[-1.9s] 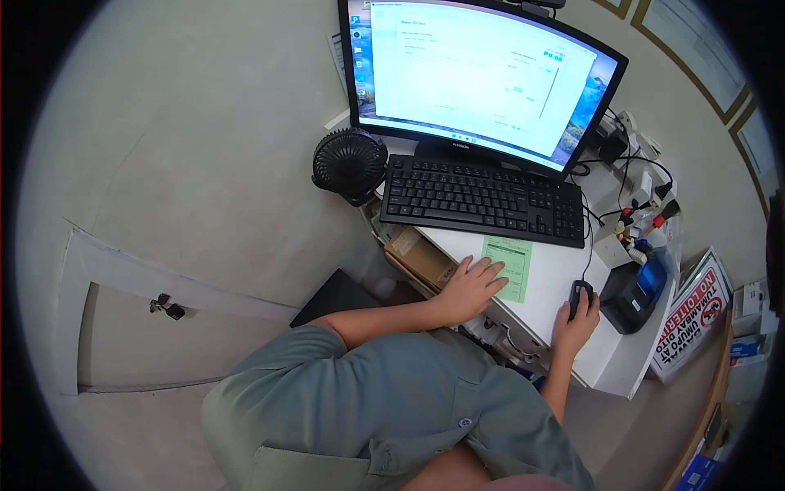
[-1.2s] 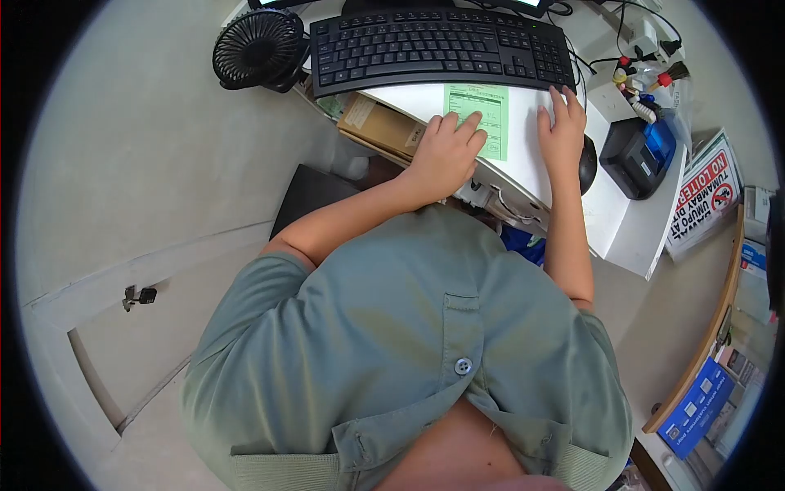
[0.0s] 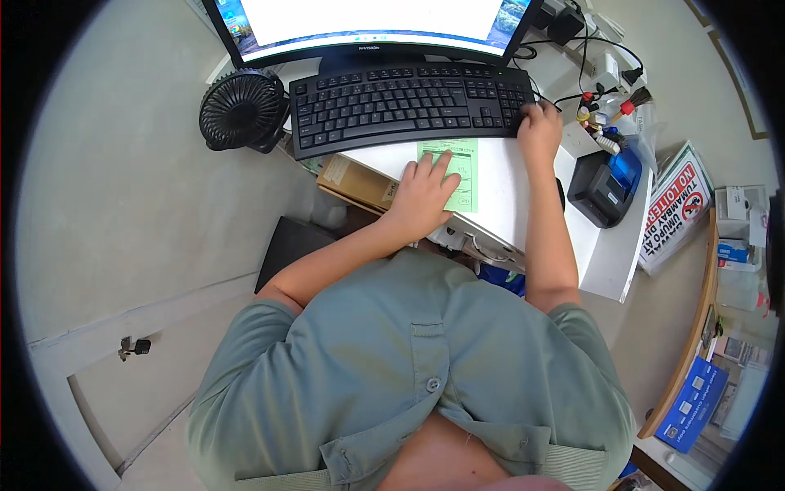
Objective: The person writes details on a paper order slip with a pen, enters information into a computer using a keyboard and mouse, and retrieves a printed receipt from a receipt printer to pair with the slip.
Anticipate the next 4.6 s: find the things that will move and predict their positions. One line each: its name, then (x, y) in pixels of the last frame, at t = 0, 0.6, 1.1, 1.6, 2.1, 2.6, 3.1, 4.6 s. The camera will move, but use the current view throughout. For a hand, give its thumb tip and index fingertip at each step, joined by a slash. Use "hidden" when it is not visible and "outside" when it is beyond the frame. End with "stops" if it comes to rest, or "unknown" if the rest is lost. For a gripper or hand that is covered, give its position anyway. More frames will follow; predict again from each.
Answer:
right hand: (525, 116)/(522, 103) (534, 124)/(531, 111) (527, 128)/(526, 108) (525, 113)/(523, 94) (523, 101)/(524, 88) (445, 102)/(448, 81) (498, 99)/(508, 88) (512, 115)/(526, 108)

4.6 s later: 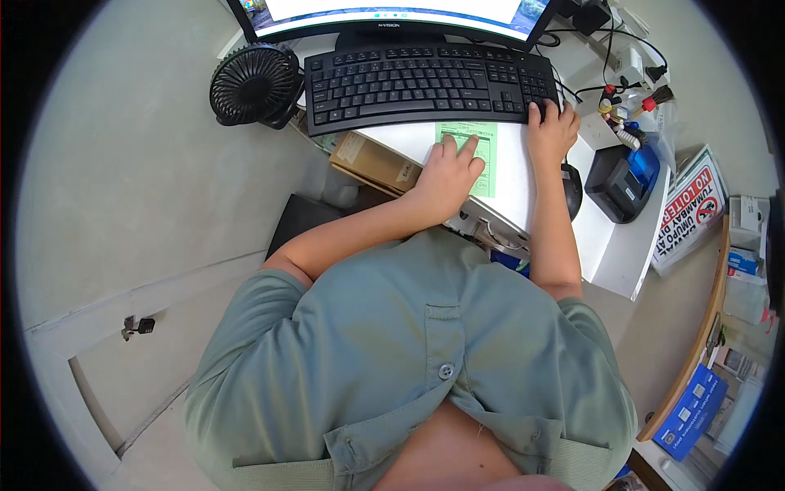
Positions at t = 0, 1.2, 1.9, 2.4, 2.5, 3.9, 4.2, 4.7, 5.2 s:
left hand: (463, 189)/(469, 162) (475, 135)/(460, 96) (471, 129)/(456, 92) stops
right hand: (534, 101)/(548, 95) (554, 190)/(570, 171) stops

